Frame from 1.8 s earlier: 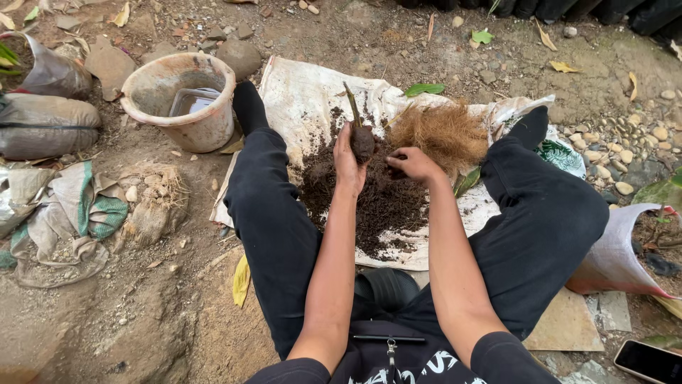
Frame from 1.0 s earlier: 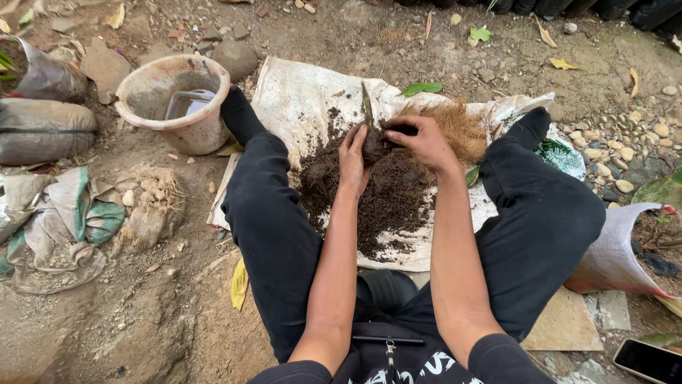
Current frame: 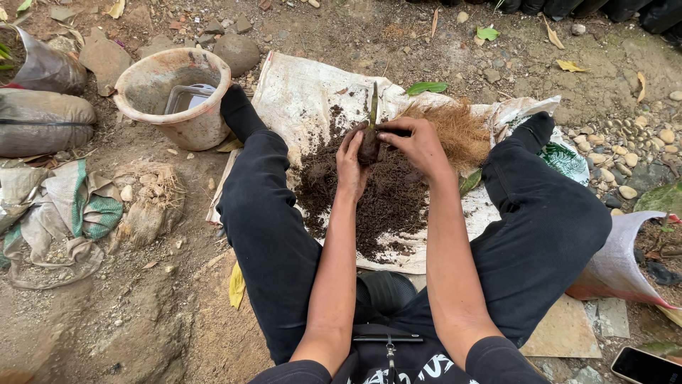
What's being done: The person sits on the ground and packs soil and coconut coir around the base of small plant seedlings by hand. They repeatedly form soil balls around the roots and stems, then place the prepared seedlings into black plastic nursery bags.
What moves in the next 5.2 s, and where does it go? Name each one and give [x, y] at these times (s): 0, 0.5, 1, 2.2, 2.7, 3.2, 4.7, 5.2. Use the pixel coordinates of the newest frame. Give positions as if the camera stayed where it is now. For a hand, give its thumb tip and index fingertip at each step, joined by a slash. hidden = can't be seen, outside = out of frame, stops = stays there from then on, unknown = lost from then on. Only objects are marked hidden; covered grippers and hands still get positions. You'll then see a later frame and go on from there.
left hand: [359, 137]/[363, 128] [364, 138]/[374, 138] [367, 136]/[373, 138] [354, 133]/[355, 130] [361, 138]/[359, 133] [351, 136]/[350, 133] stops
right hand: [382, 139]/[381, 127] [382, 142]/[382, 134] [382, 141]/[386, 132] [375, 132]/[376, 128] [374, 135]/[375, 132] [366, 135]/[366, 133] [366, 136]/[368, 136] [361, 138]/[366, 141]

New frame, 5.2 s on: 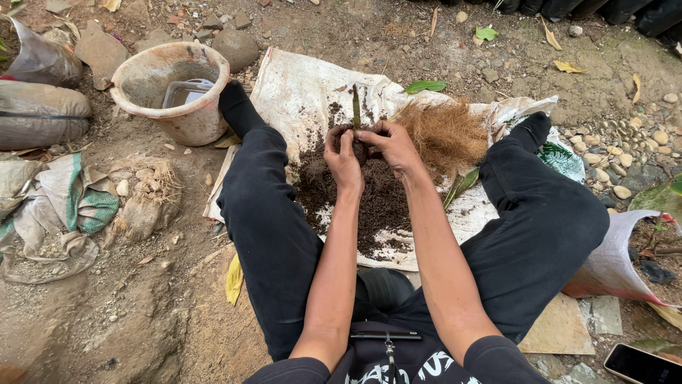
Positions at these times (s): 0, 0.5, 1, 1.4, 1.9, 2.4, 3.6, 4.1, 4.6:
green-stemmed seedling with soil ball: [359, 145] [358, 138] [362, 136] [361, 135] [386, 139] [391, 138] [387, 143] [368, 142] [358, 149]
left hand: [348, 133]/[348, 132] [347, 125]/[349, 118] [360, 130]/[357, 119] [333, 126]/[344, 114] [347, 124]/[348, 109] [381, 134]/[381, 121] [398, 147]/[399, 131] [374, 134]/[368, 130] [351, 133]/[357, 136]
right hand: [360, 135]/[365, 138] [373, 122]/[371, 122] [371, 119]/[353, 123] [371, 119]/[358, 118] [389, 120]/[385, 120] [396, 119]/[388, 120] [392, 115]/[384, 123] [400, 109]/[376, 125] [365, 183]/[374, 169]

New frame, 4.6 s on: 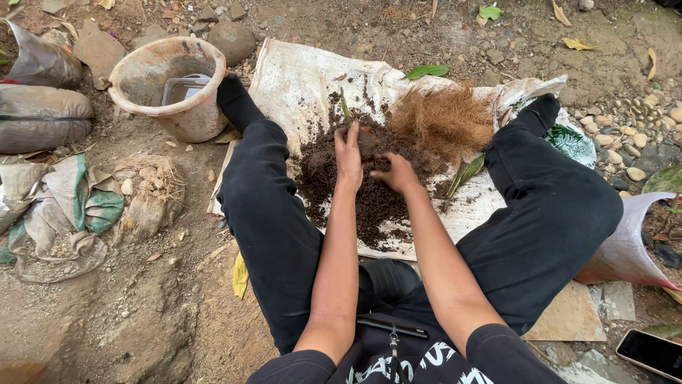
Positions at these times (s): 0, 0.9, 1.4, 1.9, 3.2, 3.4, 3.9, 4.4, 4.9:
green-stemmed seedling with soil ball: [360, 140] [363, 139] [363, 139] [365, 141] [378, 141] [378, 140] [382, 138] [382, 134] [376, 136]
left hand: [352, 123]/[358, 127] [354, 125]/[359, 128] [346, 124]/[356, 121] [346, 126]/[351, 120] [364, 127]/[372, 128] [366, 125]/[373, 126] [371, 118]/[380, 119] [374, 117]/[380, 114] [375, 117]/[373, 114]
right hand: [369, 174]/[377, 159] [375, 179]/[385, 170] [382, 171]/[385, 164] [380, 157]/[383, 150] [380, 134]/[381, 123] [382, 135]/[379, 124] [382, 127]/[383, 117] [390, 120]/[387, 111] [392, 119]/[388, 110]

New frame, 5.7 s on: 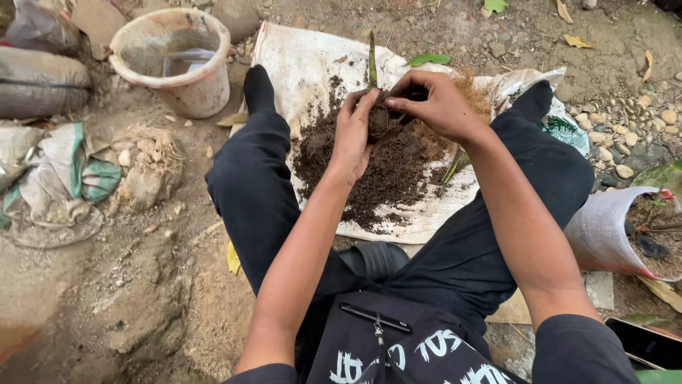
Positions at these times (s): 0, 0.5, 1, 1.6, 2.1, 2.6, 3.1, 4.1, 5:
green-stemmed seedling with soil ball: [377, 117] [395, 99] [380, 107] [382, 105] [380, 104] [382, 107] [376, 106] [379, 99] [382, 102]
left hand: [371, 91]/[377, 95] [396, 75]/[401, 80] [366, 82]/[381, 82] [370, 82]/[383, 77] [373, 81]/[382, 80] [381, 85]/[388, 85] [381, 87]/[377, 78] [360, 75]/[383, 74] [366, 75]/[384, 75]
right hand: [389, 104]/[392, 99] [409, 82]/[406, 75] [394, 97]/[389, 83] [393, 98]/[396, 72] [391, 94]/[387, 86] [395, 89]/[391, 83] [397, 80]/[383, 80] [391, 94]/[389, 80] [384, 91]/[390, 83]

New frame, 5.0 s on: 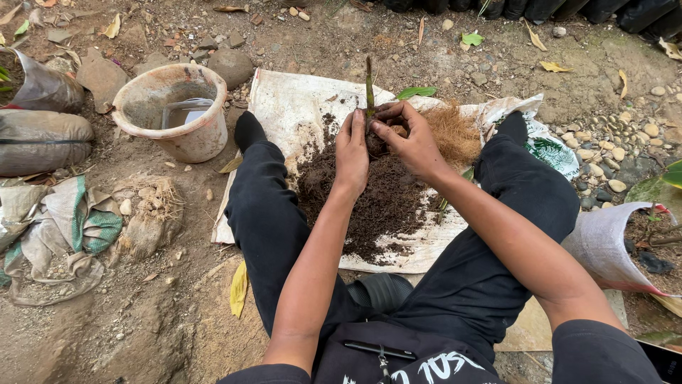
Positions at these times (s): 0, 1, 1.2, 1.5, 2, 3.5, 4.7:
right hand: [374, 128]/[380, 120] [379, 121]/[380, 118] [373, 128]/[384, 116] [383, 117]/[384, 116] [378, 123]/[378, 121] [368, 136]/[375, 123] [384, 118]/[380, 115]

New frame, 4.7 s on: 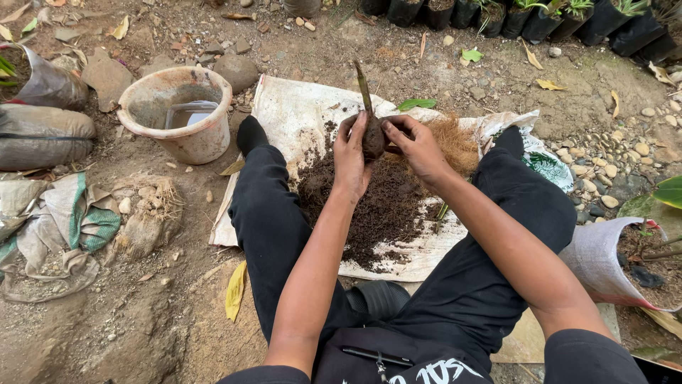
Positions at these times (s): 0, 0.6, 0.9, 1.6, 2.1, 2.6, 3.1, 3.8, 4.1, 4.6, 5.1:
green-stemmed seedling with soil ball: [372, 135] [373, 138] [371, 137] [370, 140] [366, 140] [356, 140] [357, 144] [362, 144] [371, 143] stops
left hand: [360, 119]/[366, 118] [372, 122]/[367, 116] [369, 126]/[364, 118] [364, 121]/[371, 117] [370, 124]/[372, 119] [331, 123]/[347, 111] [336, 134]/[346, 125] [342, 130]/[361, 126] [353, 128]/[366, 123] [358, 123]/[375, 120] [368, 128]/[371, 121]
right hand: [386, 127]/[382, 124] [387, 124]/[383, 121] [389, 124]/[383, 122] [395, 120]/[383, 127] [395, 118]/[385, 128] [366, 198]/[377, 176] [378, 194]/[379, 189] [385, 137]/[380, 129] [391, 121]/[386, 106] [384, 130]/[385, 117] [385, 137]/[380, 120]

